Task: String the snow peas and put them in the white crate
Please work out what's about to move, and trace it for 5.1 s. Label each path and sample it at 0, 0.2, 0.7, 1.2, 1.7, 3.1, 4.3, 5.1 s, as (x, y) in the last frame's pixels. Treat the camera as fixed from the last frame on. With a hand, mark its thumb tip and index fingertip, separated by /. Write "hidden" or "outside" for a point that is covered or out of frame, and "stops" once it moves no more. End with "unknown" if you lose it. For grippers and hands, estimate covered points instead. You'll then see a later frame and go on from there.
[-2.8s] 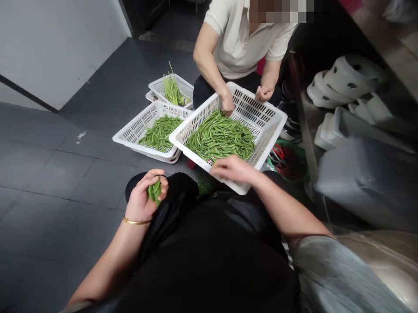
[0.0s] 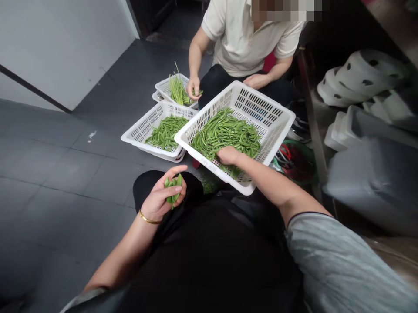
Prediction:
bunch of green snow peas: (173, 189) (179, 195) (186, 197) (188, 213) (195, 213) (192, 201) (189, 202) (167, 197)
left hand: (181, 189)/(185, 172) (190, 189)/(196, 181) (199, 190)/(196, 193) (197, 215)/(196, 219) (203, 213)/(207, 210) (203, 199)/(201, 196) (185, 208)/(182, 198) (175, 180)/(174, 183)
right hand: (222, 158)/(221, 158) (223, 154)/(220, 154) (207, 202)/(203, 198) (222, 176)/(222, 173) (206, 197)/(211, 208) (201, 191)/(206, 194) (198, 202)/(202, 202) (224, 153)/(226, 148)

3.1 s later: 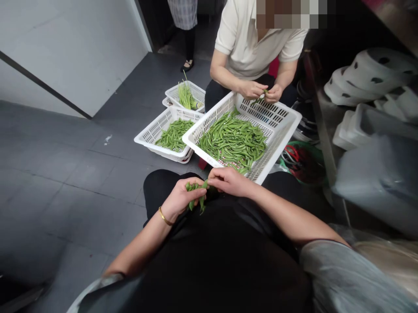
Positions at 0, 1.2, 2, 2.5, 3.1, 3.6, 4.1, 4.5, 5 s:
bunch of green snow peas: (197, 193) (195, 195) (175, 188) (180, 193) (188, 191) (182, 186) (182, 190) (188, 197) (185, 200)
small handful of green snow peas: hidden hidden hidden (262, 130) (258, 136) (236, 160) (220, 174) (214, 184) (208, 193)
left hand: (207, 191)/(205, 189) (190, 199)/(187, 188) (182, 173)/(180, 176) (191, 181)/(186, 184) (201, 177)/(203, 177) (189, 174)/(192, 175) (189, 176)/(192, 176) (198, 184)/(202, 182) (198, 198)/(200, 195)
right hand: (206, 184)/(210, 188) (203, 196)/(207, 196) (229, 152)/(231, 147) (255, 127)/(254, 129) (250, 136)/(249, 136) (232, 158)/(228, 163) (210, 180)/(212, 178) (206, 187)/(212, 189) (206, 193)/(205, 194)

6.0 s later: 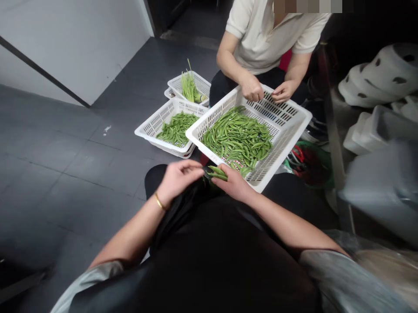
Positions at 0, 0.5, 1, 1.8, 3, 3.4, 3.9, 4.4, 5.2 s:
small handful of green snow peas: (217, 173) (232, 175) (201, 189) (197, 203) (206, 191) (206, 189) (196, 179) (198, 203) (186, 183)
left hand: (200, 167)/(198, 162) (186, 175)/(186, 181) (196, 180)/(199, 185) (199, 200)/(206, 198) (203, 196)/(207, 181) (201, 190)/(205, 184) (200, 179)/(201, 179) (205, 198)/(208, 201) (193, 185)/(192, 183)
right hand: (212, 179)/(218, 179) (220, 178)/(222, 179) (210, 193)/(212, 196) (224, 177)/(222, 171) (211, 195)/(205, 199) (211, 192)/(197, 196) (204, 187)/(205, 191) (211, 189)/(214, 195) (206, 182)/(207, 183)

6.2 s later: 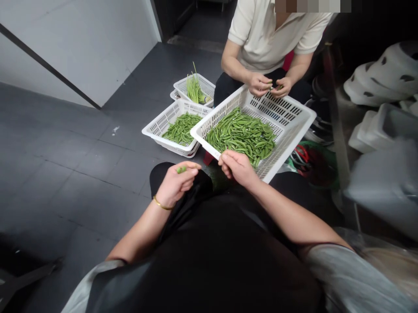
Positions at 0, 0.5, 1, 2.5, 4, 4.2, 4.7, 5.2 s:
small handful of green snow peas: (182, 170) (196, 171) (202, 185) (187, 181) (179, 177) (180, 177) (228, 152) (241, 145)
handful of green snow pea pods: hidden hidden hidden hidden hidden (250, 134) (244, 142) (251, 135)
left hand: (199, 172)/(200, 167) (199, 167)/(202, 170) (208, 182)/(209, 183) (194, 179)/(194, 178) (192, 173)/(189, 176) (193, 173)/(191, 176) (233, 134)/(238, 152) (257, 131)/(248, 146)
right hand: (220, 157)/(217, 166) (207, 177)/(204, 180) (214, 171)/(214, 174) (207, 188)/(213, 188) (234, 141)/(236, 137) (245, 130)/(246, 130) (239, 126)/(242, 129) (252, 123)/(249, 123)

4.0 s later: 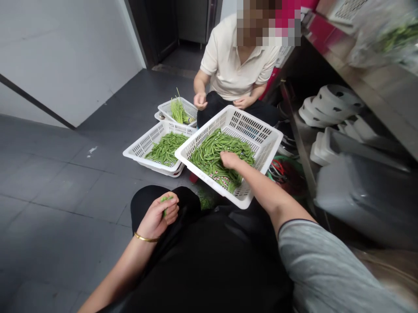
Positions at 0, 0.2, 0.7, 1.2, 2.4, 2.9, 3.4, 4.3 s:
small handful of green snow peas: (165, 204) (165, 205) (212, 174) (225, 166) (174, 204) (179, 207) (169, 204) (178, 216)
handful of green snow pea pods: hidden (232, 153) (227, 163) (232, 157) (214, 187) (197, 205) (205, 202) (201, 203)
left hand: (178, 199)/(175, 202) (178, 199)/(177, 202) (216, 157)/(222, 173) (237, 153)/(231, 167) (183, 204)/(182, 199) (190, 206)/(186, 208) (177, 200)/(169, 201) (195, 218)/(191, 216)
right hand: (219, 160)/(220, 156) (227, 150)/(228, 150) (221, 149)/(224, 151) (231, 147)/(229, 146) (199, 194)/(197, 191) (193, 197)/(190, 199) (201, 201)/(195, 193) (192, 213)/(201, 215)

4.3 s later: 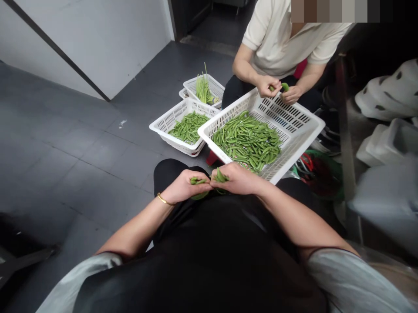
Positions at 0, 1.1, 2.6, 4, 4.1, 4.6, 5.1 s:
small handful of green snow peas: (198, 184) (195, 167) (195, 175) (162, 167) (164, 170) (203, 174) (205, 172)
handful of green snow pea pods: (220, 177) (224, 168) (215, 195) (228, 177) (225, 177) (231, 168) (221, 165)
left hand: (214, 188)/(210, 186) (215, 168)/(211, 167) (205, 170)/(205, 176) (164, 157)/(168, 158) (166, 160)/(169, 164) (220, 177)/(214, 175) (217, 177)/(212, 174)
right hand: (210, 184)/(218, 188) (216, 164)/(209, 158) (216, 186)/(215, 188) (223, 183)/(225, 181) (225, 183)/(227, 177) (229, 148)/(225, 160) (216, 162)/(214, 171)

